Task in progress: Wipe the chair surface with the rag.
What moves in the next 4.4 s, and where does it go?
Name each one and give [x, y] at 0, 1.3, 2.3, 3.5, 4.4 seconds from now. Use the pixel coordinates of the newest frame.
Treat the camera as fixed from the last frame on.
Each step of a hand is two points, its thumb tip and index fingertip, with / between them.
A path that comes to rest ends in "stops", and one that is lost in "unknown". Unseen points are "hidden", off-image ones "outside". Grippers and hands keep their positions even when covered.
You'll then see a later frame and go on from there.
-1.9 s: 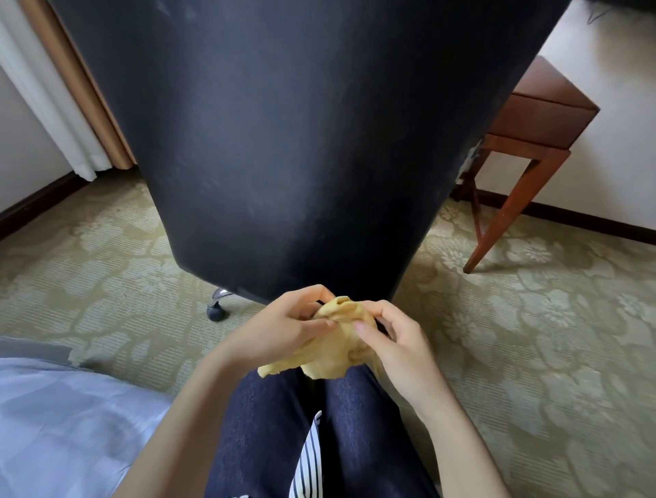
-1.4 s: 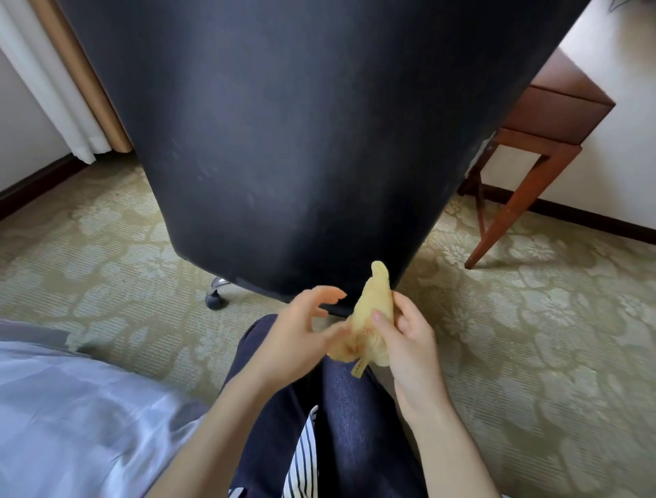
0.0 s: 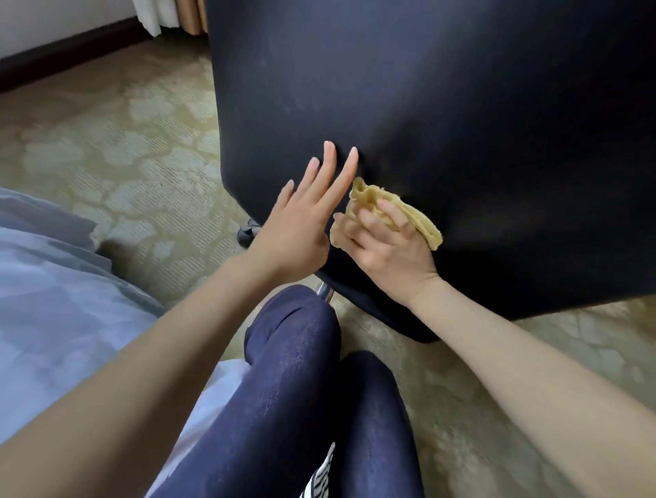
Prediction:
yellow rag: [390, 216] [488, 303] [278, 171] [435, 276] hidden
left hand: [313, 229]/[352, 148] [302, 243]/[359, 173] [198, 244]/[202, 176] [250, 217]/[251, 145] [391, 205]/[443, 76]
right hand: [359, 236]/[345, 222] [481, 315]/[447, 295] [260, 205]/[246, 180] [425, 295]/[391, 279] unknown

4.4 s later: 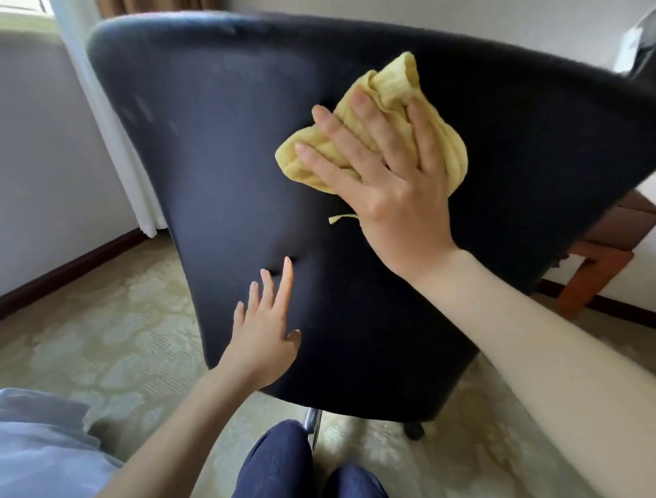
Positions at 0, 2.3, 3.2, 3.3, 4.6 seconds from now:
yellow rag: [377, 131] [357, 273] [316, 54] [328, 62] [540, 12]
left hand: [297, 321]/[281, 258] [221, 285]/[232, 220] [178, 91]/outside [169, 91]/outside [436, 12]/[388, 57]
right hand: [349, 146]/[309, 133] [349, 309]/[324, 299] [310, 123]/[254, 87] [318, 121]/[262, 86] [466, 29]/[459, 20]

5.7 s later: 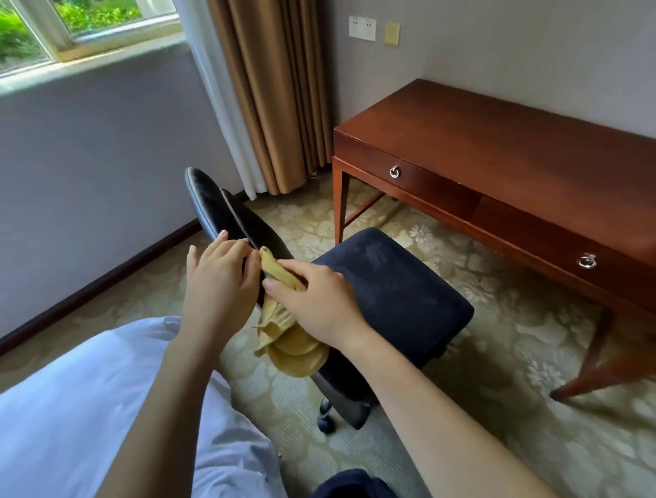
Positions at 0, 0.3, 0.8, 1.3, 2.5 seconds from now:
yellow rag: [287, 323] [355, 297] outside outside hidden
black office chair: [333, 303] [313, 321] [313, 321] [313, 321] hidden
left hand: [250, 253]/[253, 256] [348, 239]/[349, 221] outside outside unknown
right hand: [265, 277]/[267, 263] [364, 270]/[350, 259] outside outside unknown

